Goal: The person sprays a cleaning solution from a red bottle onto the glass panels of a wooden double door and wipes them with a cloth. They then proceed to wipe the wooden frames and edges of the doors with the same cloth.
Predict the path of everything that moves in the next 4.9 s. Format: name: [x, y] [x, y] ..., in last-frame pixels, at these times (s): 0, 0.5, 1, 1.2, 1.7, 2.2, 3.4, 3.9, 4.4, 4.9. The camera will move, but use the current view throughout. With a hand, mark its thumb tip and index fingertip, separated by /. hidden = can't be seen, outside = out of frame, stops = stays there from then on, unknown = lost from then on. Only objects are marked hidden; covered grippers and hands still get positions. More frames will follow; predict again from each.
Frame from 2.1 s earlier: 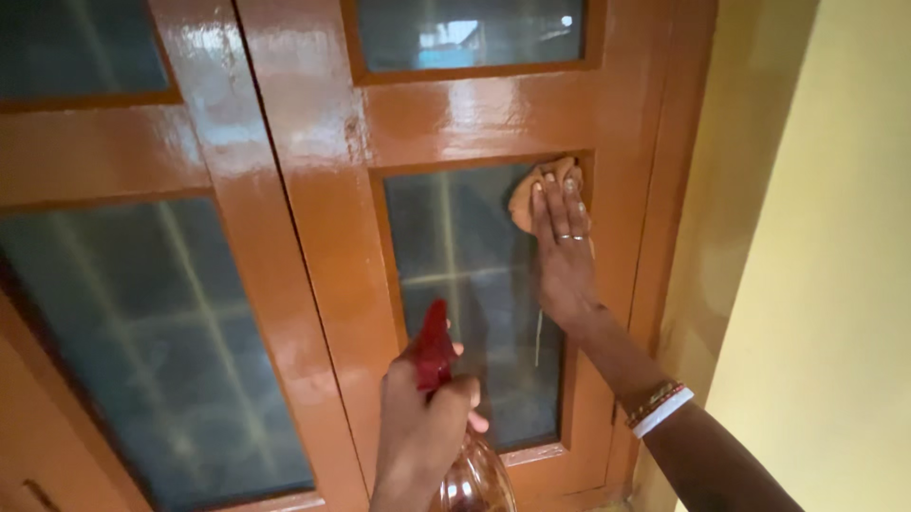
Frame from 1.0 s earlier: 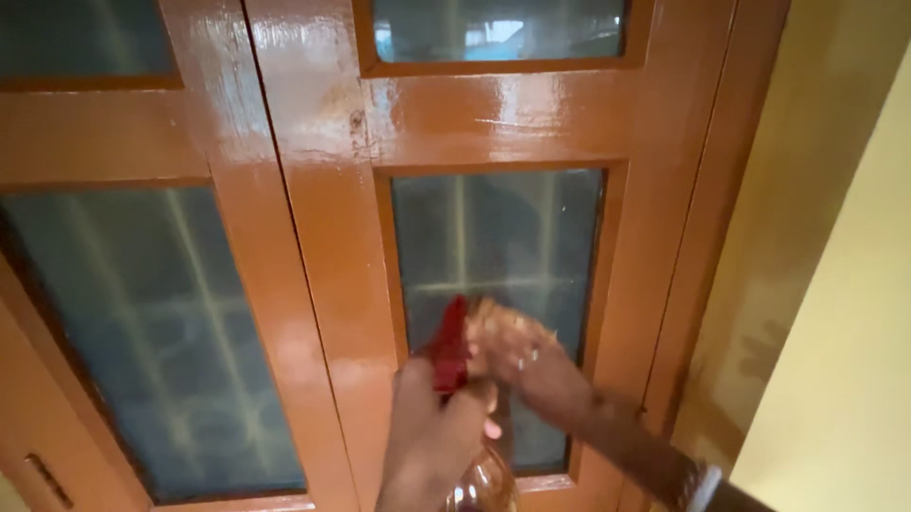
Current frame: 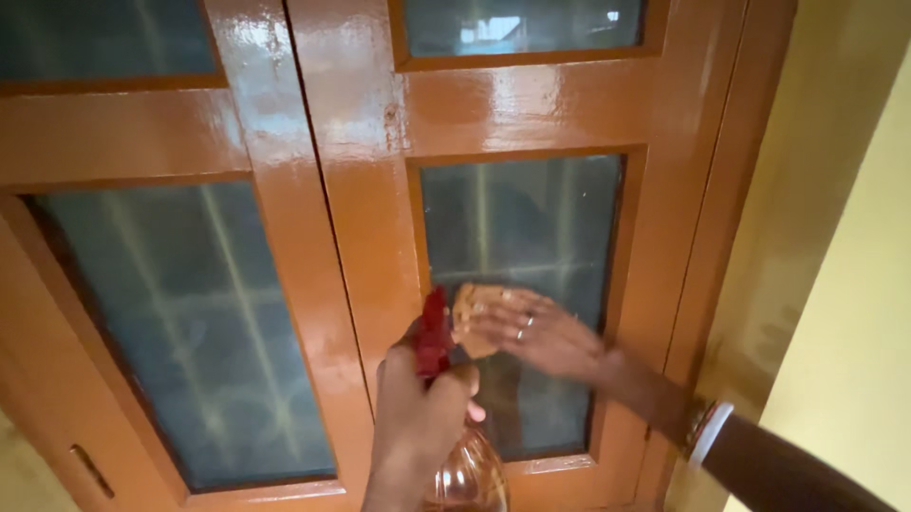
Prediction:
spray bottle with red nozzle: [454, 424] [417, 436] [409, 439] [418, 447] [466, 449] [476, 451] [457, 462] [467, 452] [484, 442] [429, 457]
orange cloth: [484, 317] [466, 263] [455, 203] [489, 199] [574, 225] [556, 266] [483, 341] [550, 210] [547, 284] [480, 321]
left hand: [464, 370]/[465, 362] [426, 377]/[429, 344] [418, 379]/[417, 348] [429, 382]/[435, 351] [479, 387]/[471, 352] [491, 388]/[478, 362] [458, 412]/[466, 389] [481, 392]/[480, 364] [498, 393]/[494, 370] [440, 393]/[442, 379]
right hand: [508, 338]/[466, 312] [481, 294]/[439, 271] [482, 245]/[434, 201] [515, 250]/[476, 198] [586, 270]/[568, 220] [576, 290]/[535, 267] [498, 363]/[461, 356] [566, 271]/[534, 224] [567, 329]/[534, 282] [511, 349]/[463, 325]

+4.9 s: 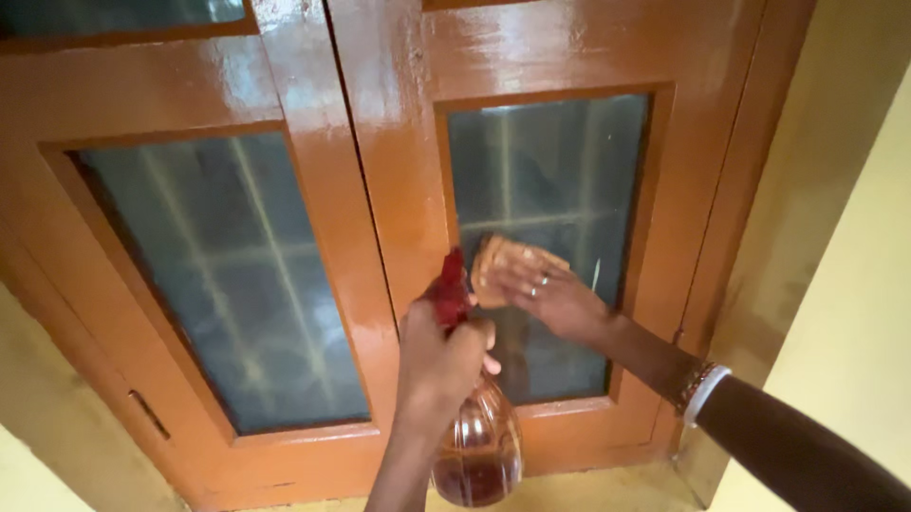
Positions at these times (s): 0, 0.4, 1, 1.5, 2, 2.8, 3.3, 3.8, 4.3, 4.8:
spray bottle with red nozzle: [468, 384] [434, 400] [438, 423] [466, 424] [514, 404] [548, 386] [539, 396] [508, 391] [477, 395] [464, 403]
orange cloth: [505, 270] [487, 166] [505, 314] [516, 305] [579, 170] [580, 207] [577, 267] [544, 308] [504, 209] [514, 240]
left hand: [476, 326]/[476, 316] [447, 339]/[454, 311] [453, 367]/[457, 349] [481, 354]/[475, 340] [523, 351]/[507, 325] [558, 330]/[537, 309] [550, 340]/[534, 313] [515, 341]/[499, 293] [487, 348]/[475, 298] [476, 351]/[470, 324]
right hand: [536, 296]/[489, 273] [514, 213]/[466, 172] [525, 333]/[491, 322] [513, 335]/[496, 321] [550, 255]/[548, 217] [554, 243]/[551, 197] [579, 290]/[558, 256] [529, 338]/[514, 321] [518, 255]/[482, 218] [525, 268]/[500, 245]

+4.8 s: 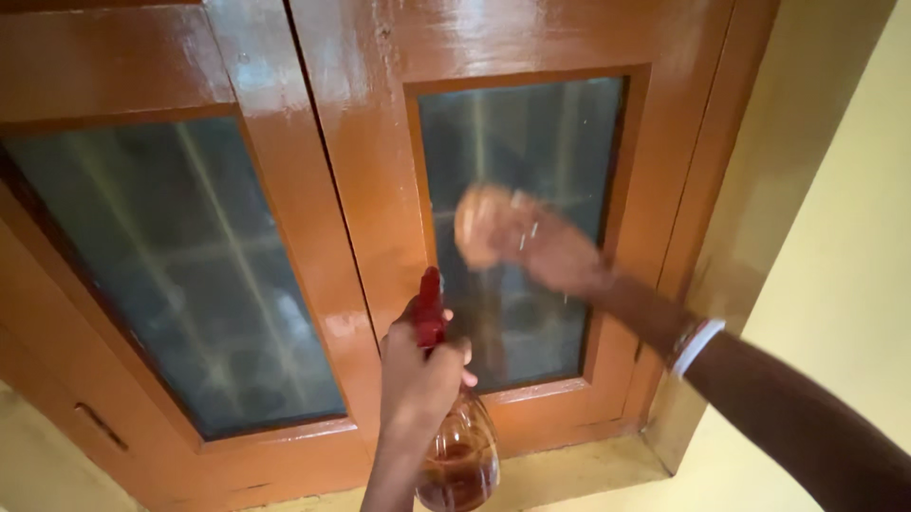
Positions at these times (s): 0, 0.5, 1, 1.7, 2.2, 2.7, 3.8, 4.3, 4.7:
spray bottle with red nozzle: [447, 394] [445, 396] [463, 395] [511, 377] [476, 381] [476, 390] [496, 402] [527, 392] [539, 383]
orange cloth: [490, 225] [488, 315] [551, 164] [552, 138] [499, 276] [482, 244] [521, 256] [534, 321] [547, 249]
left hand: [458, 342]/[450, 314] [455, 344]/[448, 317] [473, 343]/[461, 302] [522, 327]/[510, 321] [487, 322]/[486, 302] [485, 332]/[472, 307] [504, 342]/[489, 314] [534, 334]/[512, 300] [549, 327]/[522, 296]
right hand: [502, 252]/[476, 230] [511, 342]/[469, 331] [561, 232]/[539, 181] [564, 194]/[542, 136] [516, 293]/[481, 287] [488, 282]/[464, 255] [552, 248]/[505, 261] [529, 303]/[513, 311] [602, 258]/[558, 238]

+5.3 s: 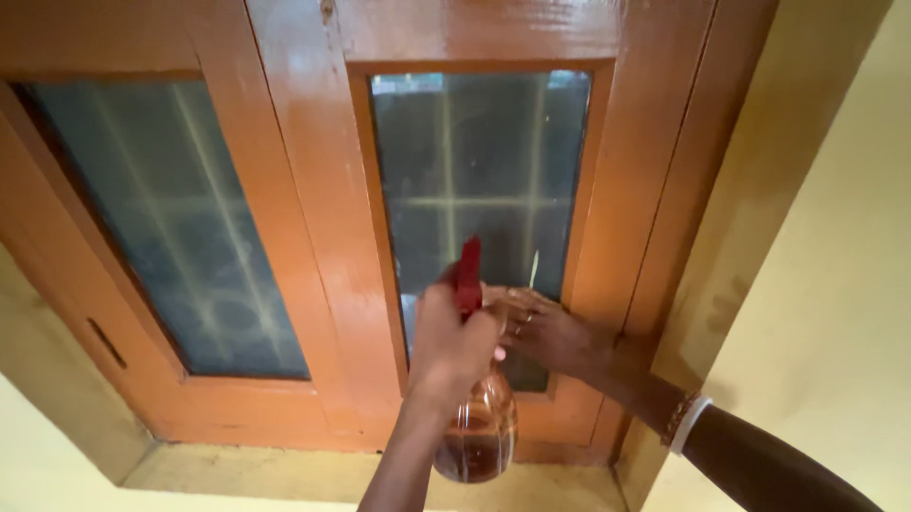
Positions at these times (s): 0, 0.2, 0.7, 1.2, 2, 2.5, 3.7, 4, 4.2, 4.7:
spray bottle with red nozzle: [473, 364] [451, 369] [401, 363] [383, 382] [410, 397] [415, 368] [386, 379] [366, 376] [364, 367] [371, 379]
orange cloth: [510, 306] [504, 203] [465, 277] [462, 347] [528, 360] [534, 151] [451, 288] [459, 275] [474, 138] [473, 299]
left hand: [491, 304]/[490, 285] [470, 318]/[458, 282] [421, 312]/[427, 294] [398, 337]/[402, 319] [423, 358]/[424, 320] [430, 326]/[431, 290] [402, 330]/[411, 299] [380, 334]/[387, 293] [381, 320]/[385, 285] [386, 333]/[394, 291]
right hand: [537, 295]/[509, 284] [518, 259]/[484, 210] [464, 317]/[430, 290] [462, 380]/[433, 373] [519, 369]/[503, 359] [558, 226]/[513, 176] [432, 296]/[418, 292] [494, 262]/[459, 247] [497, 200]/[463, 151] [492, 318]/[460, 303]

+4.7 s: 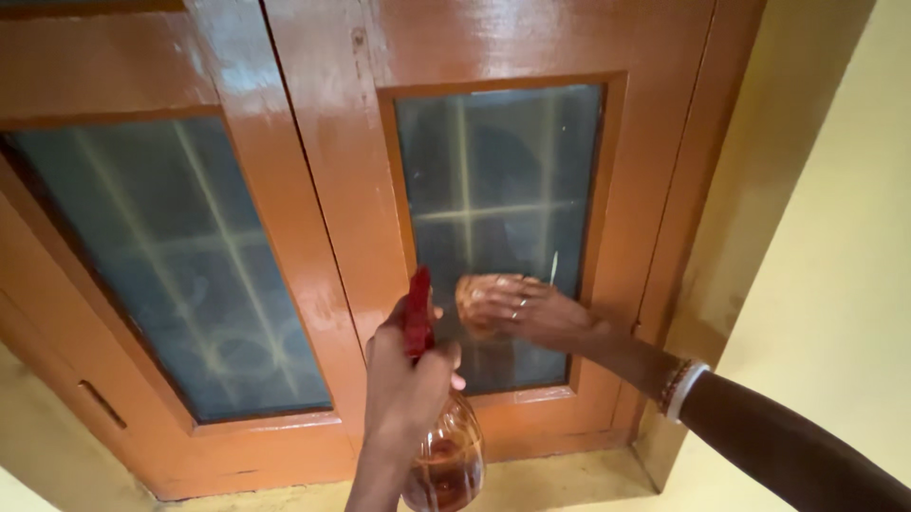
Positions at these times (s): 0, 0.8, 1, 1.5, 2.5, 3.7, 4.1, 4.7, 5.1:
spray bottle with red nozzle: [434, 394] [466, 376] [484, 370] [527, 341] [517, 308] [391, 324] [406, 321] [480, 304] [530, 320]
orange cloth: [490, 303] [528, 231] [621, 104] [605, 211] [628, 129] [433, 55] [410, 64] [645, 10] [663, 31]
left hand: [446, 347]/[438, 306] [482, 325]/[471, 294] [501, 324]/[485, 291] [545, 302]/[525, 272] [542, 250]/[524, 200] [402, 269]/[401, 214] [416, 265]/[414, 203] [498, 268]/[486, 196] [553, 268]/[531, 206]
right hand: [509, 320]/[478, 308] [562, 265]/[527, 245] [613, 167]/[599, 111] [605, 258]/[594, 206] [622, 182]/[621, 113] [451, 123]/[411, 45] [443, 116]/[382, 51] [627, 77]/outside [644, 97]/[663, 2]

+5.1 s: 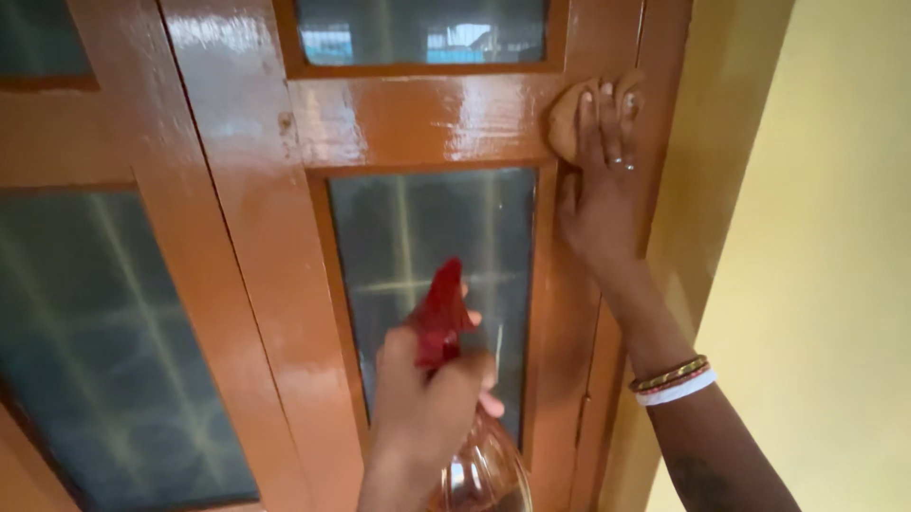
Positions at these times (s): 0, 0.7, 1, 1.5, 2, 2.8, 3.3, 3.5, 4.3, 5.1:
spray bottle with red nozzle: [461, 412] [451, 399] [461, 410] [463, 432] [466, 419] [454, 431] [446, 428] [452, 424] [471, 408] [491, 397]
orange cloth: [591, 119] [581, 128] [574, 195] [558, 298] [575, 163] [569, 192] [561, 257] [552, 313] [556, 237] [571, 217]
left hand: [482, 357]/[466, 285] [474, 341]/[472, 279] [478, 366]/[480, 301] [486, 378]/[495, 321] [487, 371]/[484, 303] [481, 375]/[470, 314] [466, 378]/[460, 316] [474, 375]/[471, 313] [498, 355]/[491, 298] [518, 339]/[519, 334]
right hand: [578, 176]/[588, 95] [580, 183]/[572, 108] [568, 244]/[560, 183] [557, 344]/[547, 283] [570, 211]/[564, 143] [564, 239]/[560, 173] [564, 299]/[548, 241] [554, 360]/[538, 302] [553, 275]/[544, 220] [560, 258]/[574, 194]

